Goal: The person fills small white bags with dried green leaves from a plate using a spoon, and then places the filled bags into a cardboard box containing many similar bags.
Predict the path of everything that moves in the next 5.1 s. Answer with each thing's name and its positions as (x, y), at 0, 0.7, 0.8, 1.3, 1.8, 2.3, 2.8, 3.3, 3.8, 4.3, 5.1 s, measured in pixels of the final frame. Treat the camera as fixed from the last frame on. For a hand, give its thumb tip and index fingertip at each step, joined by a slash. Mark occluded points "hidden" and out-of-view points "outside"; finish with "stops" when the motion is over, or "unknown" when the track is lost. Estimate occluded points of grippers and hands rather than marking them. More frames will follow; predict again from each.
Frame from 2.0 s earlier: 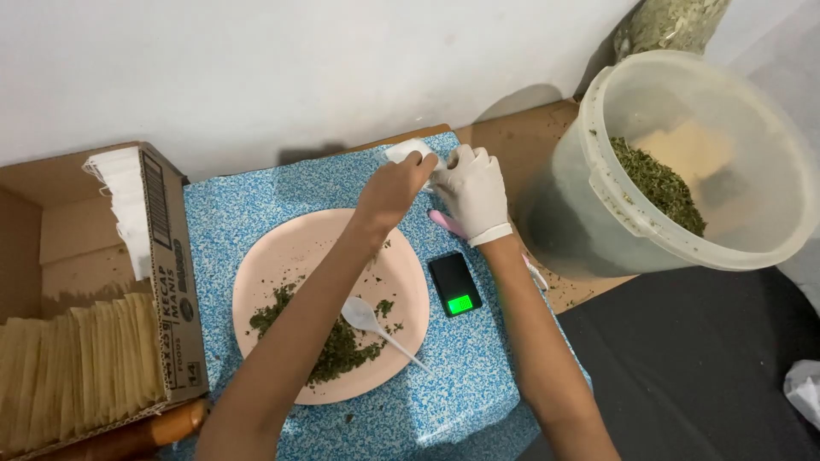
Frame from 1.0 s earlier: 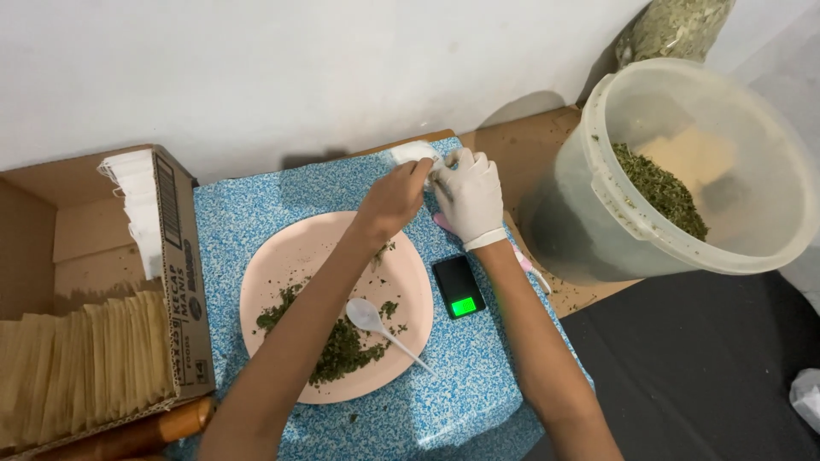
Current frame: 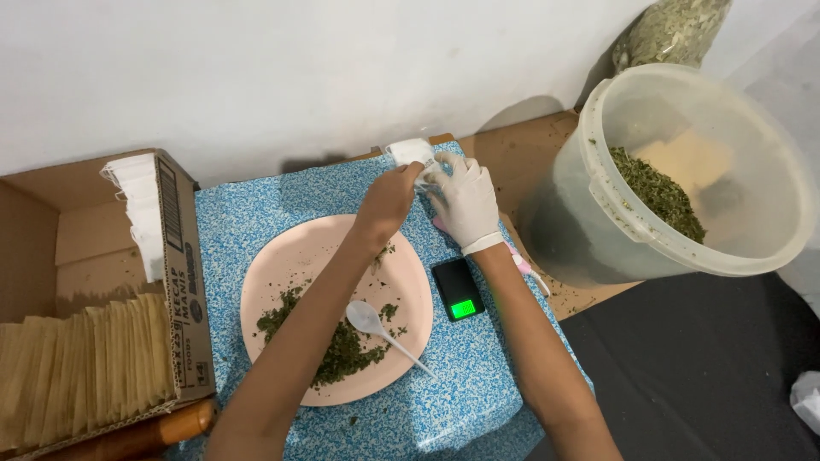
small white drawstring tea bag: hidden (426, 189) (425, 189) (428, 191) (432, 187) (444, 179) (404, 209) (276, 285) (282, 291) (292, 274) (269, 292)
left hand: (410, 185)/(423, 173) (410, 189)/(422, 179) (411, 189)/(423, 178) (420, 192)/(429, 183) (416, 189)/(426, 179) (422, 193)/(428, 170) (364, 215)/(366, 203) (295, 303)/(298, 303) (273, 313)/(278, 301) (280, 307)/(293, 301) (286, 300)/(288, 304)
right hand: (431, 192)/(434, 184) (429, 199)/(432, 189) (430, 195)/(432, 190) (433, 197)/(440, 193) (435, 191)/(438, 189) (475, 173)/(467, 170) (426, 194)/(430, 193) (300, 273)/(291, 279) (305, 303)/(298, 312) (294, 304)/(278, 294) (304, 307)/(301, 289)

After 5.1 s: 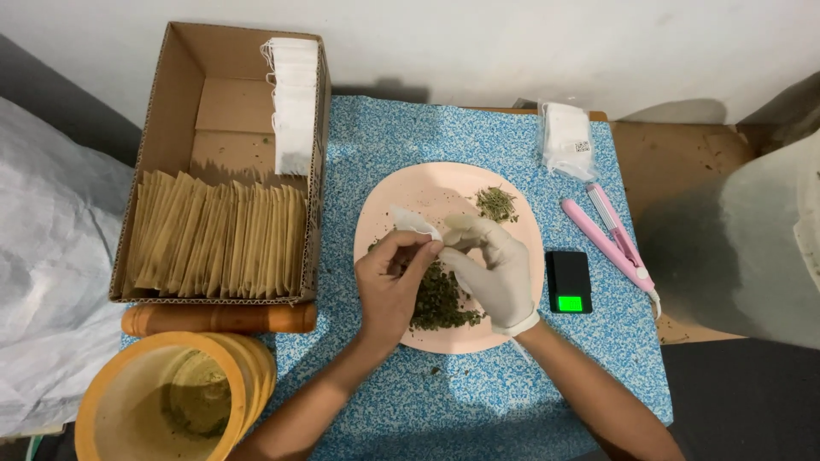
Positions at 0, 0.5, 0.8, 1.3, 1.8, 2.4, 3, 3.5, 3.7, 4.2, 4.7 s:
small white drawstring tea bag: (415, 224) (427, 223) (435, 224) (455, 248) (439, 247) (429, 247) (425, 249) (416, 244) (409, 247) (435, 278) (434, 277)
left hand: (437, 238)/(436, 243) (431, 245)/(427, 244) (422, 241)/(423, 245) (455, 265)/(450, 239) (441, 246)/(447, 252) (432, 232)/(433, 228) (438, 242)/(428, 254) (427, 234)/(423, 239) (420, 230)/(413, 241) (460, 256)/(458, 249) (461, 273)/(470, 264)
right hand: (439, 249)/(444, 231) (441, 245)/(441, 229) (473, 240)/(471, 213) (471, 225)/(470, 219) (460, 232)/(456, 227) (456, 236)/(446, 233) (457, 233)/(449, 226) (471, 227)/(458, 225) (443, 253)/(443, 261) (448, 253)/(446, 253) (450, 248)/(447, 247)

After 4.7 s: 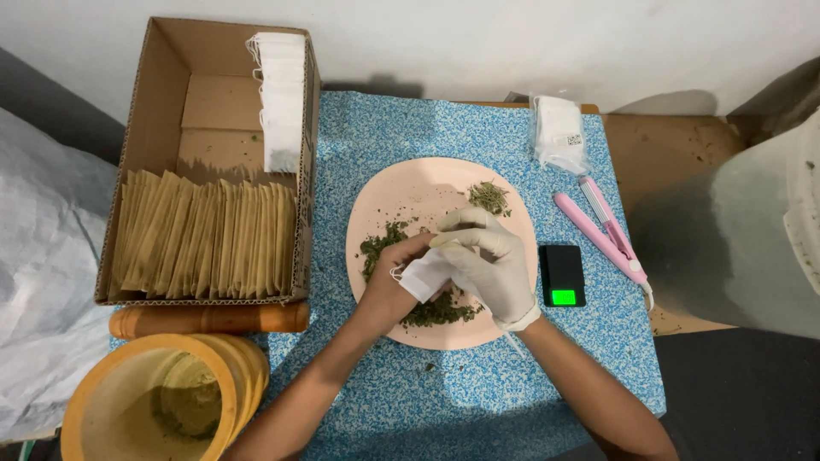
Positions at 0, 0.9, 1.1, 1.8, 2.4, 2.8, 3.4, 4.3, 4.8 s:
small white drawstring tea bag: (427, 274) (455, 263) (454, 269) (439, 252) (436, 240) (449, 255) (436, 228) (425, 226) (429, 219)
left hand: (453, 269)/(462, 260) (475, 290)/(453, 227) (472, 288)/(454, 234) (435, 254)/(431, 210) (422, 241)/(435, 226) (428, 243)/(442, 241) (391, 225)/(395, 204) (448, 250)/(446, 242) (442, 252)/(447, 242)
right hand: (442, 245)/(440, 244) (459, 221)/(449, 227) (459, 226)/(439, 224) (435, 257)/(435, 241) (440, 240)/(432, 245) (428, 249)/(421, 235) (445, 233)/(434, 223) (450, 249)/(446, 234) (439, 241)/(450, 180)

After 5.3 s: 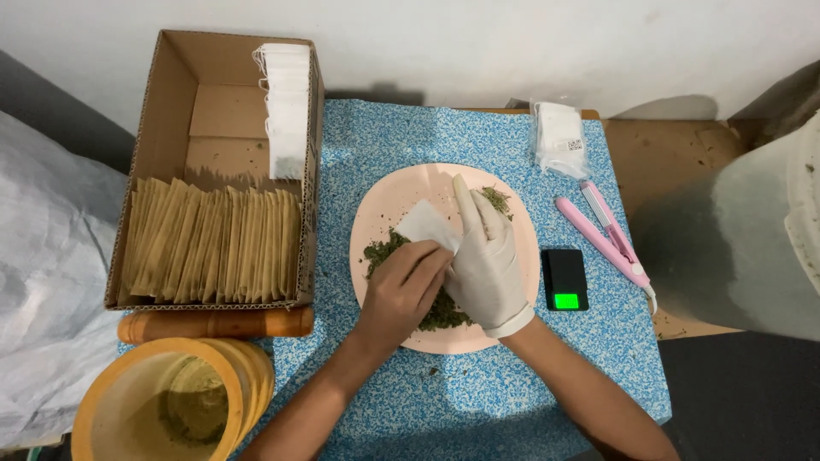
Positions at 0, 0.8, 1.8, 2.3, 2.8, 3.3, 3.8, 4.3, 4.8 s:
small white drawstring tea bag: (428, 228) (442, 240) (448, 256) (448, 254) (443, 244) (436, 239) (427, 229) (420, 231) (427, 224)
left hand: (446, 258)/(455, 251) (407, 229)/(415, 216) (459, 265)/(463, 224) (443, 264)/(453, 232) (439, 256)/(446, 230) (429, 246)/(438, 218) (428, 245)/(428, 209) (424, 246)/(411, 209) (435, 246)/(408, 202)
right hand: (450, 239)/(460, 180) (439, 278)/(441, 193) (485, 232)/(429, 234) (477, 225)/(413, 249) (463, 231)/(418, 241) (451, 237)/(412, 235) (456, 228)/(435, 223) (469, 228)/(461, 213) (441, 220)/(445, 213)

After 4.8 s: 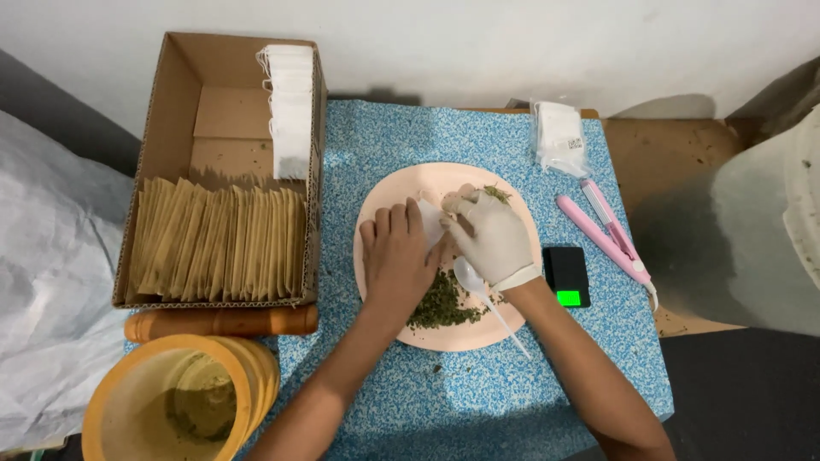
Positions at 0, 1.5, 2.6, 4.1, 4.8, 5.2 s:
small white drawstring tea bag: (430, 223) (442, 240) (435, 236) (422, 237) (408, 263) (411, 266)
white plastic spoon: (488, 302) (488, 302) (488, 302) (488, 302) (464, 269) (473, 257)
left hand: (438, 245)/(411, 201) (445, 249)/(446, 206) (444, 246)/(434, 201) (436, 249)/(410, 194) (420, 284)/(400, 229) (425, 282)/(410, 230)
right hand: (443, 219)/(447, 212) (455, 234)/(438, 234) (448, 237)/(439, 221) (481, 308)/(490, 286) (470, 279)/(476, 277) (472, 261)/(477, 257)

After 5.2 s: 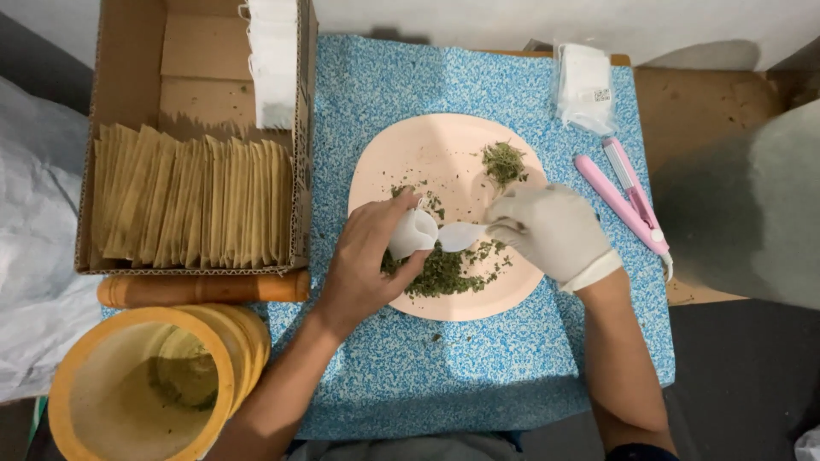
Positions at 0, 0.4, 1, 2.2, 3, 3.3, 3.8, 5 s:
white plastic spoon: (487, 229) (470, 220) (474, 204) (481, 197) (479, 200) (471, 205) (459, 214) (455, 226)
right hand: (480, 228)/(485, 223) (465, 229)/(469, 220) (473, 209)/(483, 203) (487, 197)/(496, 195) (480, 197)/(492, 200) (477, 201)/(484, 203) (466, 205)/(469, 213) (494, 224)/(478, 231)

